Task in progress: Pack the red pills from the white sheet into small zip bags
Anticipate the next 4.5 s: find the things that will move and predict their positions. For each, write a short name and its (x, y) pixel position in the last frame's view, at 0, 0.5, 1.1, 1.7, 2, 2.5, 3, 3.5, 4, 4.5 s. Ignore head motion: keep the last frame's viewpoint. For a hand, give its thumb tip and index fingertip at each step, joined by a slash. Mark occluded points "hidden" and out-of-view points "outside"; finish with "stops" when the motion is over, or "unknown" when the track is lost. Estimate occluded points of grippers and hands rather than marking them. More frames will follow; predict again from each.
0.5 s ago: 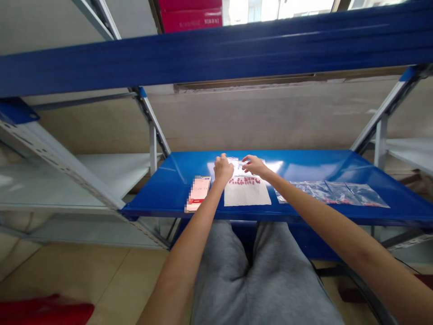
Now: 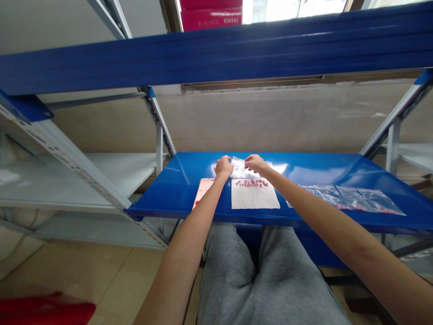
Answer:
small clear zip bag: (238, 166) (243, 166) (261, 195) (255, 199) (253, 199) (250, 197) (253, 197) (248, 197) (252, 192) (251, 193)
left hand: (230, 165)/(232, 160) (243, 170)/(243, 159) (261, 205)/(255, 198) (249, 201)/(246, 192) (247, 202)/(244, 193) (246, 201)/(241, 196) (245, 202)/(240, 198) (243, 199)/(237, 195) (263, 199)/(257, 182) (265, 197)/(257, 181)
right hand: (244, 166)/(245, 161) (251, 165)/(254, 162) (274, 191)/(278, 192) (270, 195)/(274, 200) (269, 195)/(272, 200) (269, 198)/(270, 191) (270, 198)/(272, 191) (265, 197)/(268, 190) (265, 196)/(265, 196) (265, 193)/(263, 196)

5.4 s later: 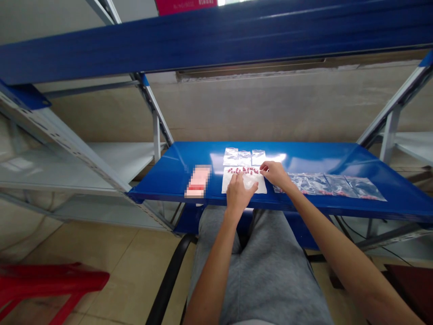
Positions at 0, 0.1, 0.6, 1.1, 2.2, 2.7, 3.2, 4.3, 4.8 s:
right hand: (262, 171)/(259, 172) (260, 172)/(258, 172) (259, 171)/(258, 172) (252, 176)/(250, 178) (252, 176)/(252, 178) (258, 172)/(256, 173) (249, 177)/(252, 182) (250, 175)/(252, 180) (253, 173)/(253, 175)

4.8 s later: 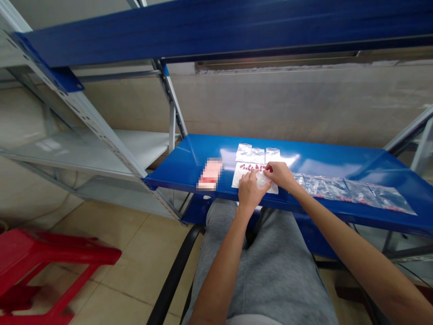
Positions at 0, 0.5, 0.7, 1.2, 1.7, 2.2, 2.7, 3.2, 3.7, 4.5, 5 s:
small clear zip bag: (262, 180) (263, 180) (263, 181) (263, 179) (262, 179) (263, 180) (263, 181) (263, 184) (264, 183) (267, 188) (268, 188)
left hand: (269, 181)/(259, 172) (270, 182)/(260, 172) (269, 182)/(260, 172) (268, 182)/(260, 173) (268, 182)/(260, 172) (268, 182)/(260, 173) (269, 182)/(261, 173) (269, 183)/(261, 171) (257, 173)/(258, 171) (255, 171)/(267, 178) (260, 175)/(263, 181)
right hand: (267, 171)/(266, 172) (266, 172)/(266, 173) (264, 176)/(264, 179) (267, 170)/(264, 171) (266, 172)/(265, 175) (270, 168)/(268, 169) (262, 176)/(266, 181) (263, 180)/(268, 188) (268, 177)/(269, 175) (272, 180)/(274, 182) (278, 169)/(274, 181)

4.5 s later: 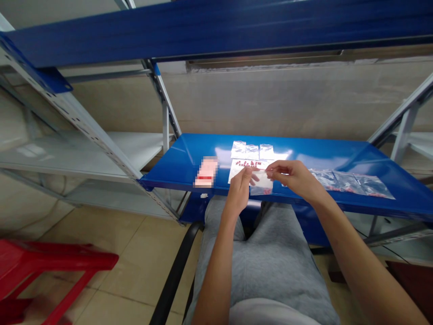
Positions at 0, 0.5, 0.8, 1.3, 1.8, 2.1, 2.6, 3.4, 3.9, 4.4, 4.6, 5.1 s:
small clear zip bag: (261, 181) (262, 181) (259, 182) (262, 182) (260, 186) (260, 185) (262, 185) (263, 187) (265, 189) (268, 182) (268, 179) (270, 175)
left hand: (249, 166)/(261, 172) (254, 170)/(257, 175) (252, 171)/(256, 176) (255, 171)/(258, 175) (257, 173)/(257, 176) (257, 173)/(257, 176) (262, 174)/(261, 175) (261, 175)/(261, 177) (260, 178)/(262, 179) (269, 178)/(258, 165) (270, 182)/(264, 172) (268, 182)/(264, 177)
right hand: (266, 173)/(267, 175) (270, 163)/(268, 175) (269, 164)/(266, 182) (267, 169)/(269, 176) (263, 178)/(264, 180) (262, 178)/(263, 181) (264, 177)/(266, 181) (264, 177)/(265, 182) (267, 177)/(271, 184) (269, 168)/(274, 175) (274, 164)/(276, 170) (274, 182)/(272, 178)

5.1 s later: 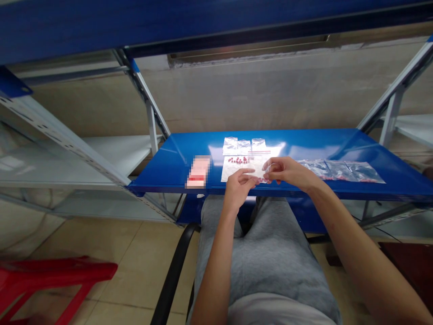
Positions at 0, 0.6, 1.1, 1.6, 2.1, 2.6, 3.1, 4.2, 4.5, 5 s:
small clear zip bag: (261, 171) (272, 161) (281, 147) (280, 149) (273, 153) stops
small clear zip bag: (258, 145) (258, 145) (258, 145) (258, 145) (258, 145) (255, 145) (256, 127) (241, 171) stops
left hand: (259, 178)/(256, 173) (265, 169)/(267, 168) (270, 152)/(274, 148) (272, 152)/(275, 153) (241, 145)/(245, 142) (254, 149)/(257, 149) (221, 141)/(224, 133) (254, 176)/(241, 163) (251, 177)/(239, 165) (253, 181)/(243, 167)
right hand: (266, 177)/(264, 174) (274, 168)/(275, 165) (283, 154)/(285, 153) (280, 155)/(283, 147) (260, 143)/(258, 138) unknown

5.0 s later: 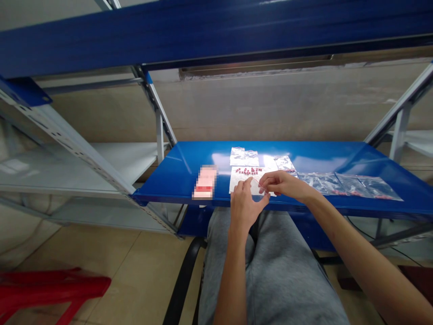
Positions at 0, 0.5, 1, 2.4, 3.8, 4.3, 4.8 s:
right hand: (265, 190)/(260, 190) (262, 192)/(259, 193) (263, 170)/(264, 171) (263, 168)/(261, 168) (259, 172)/(257, 173) (254, 174)/(257, 177) (262, 168)/(258, 168)

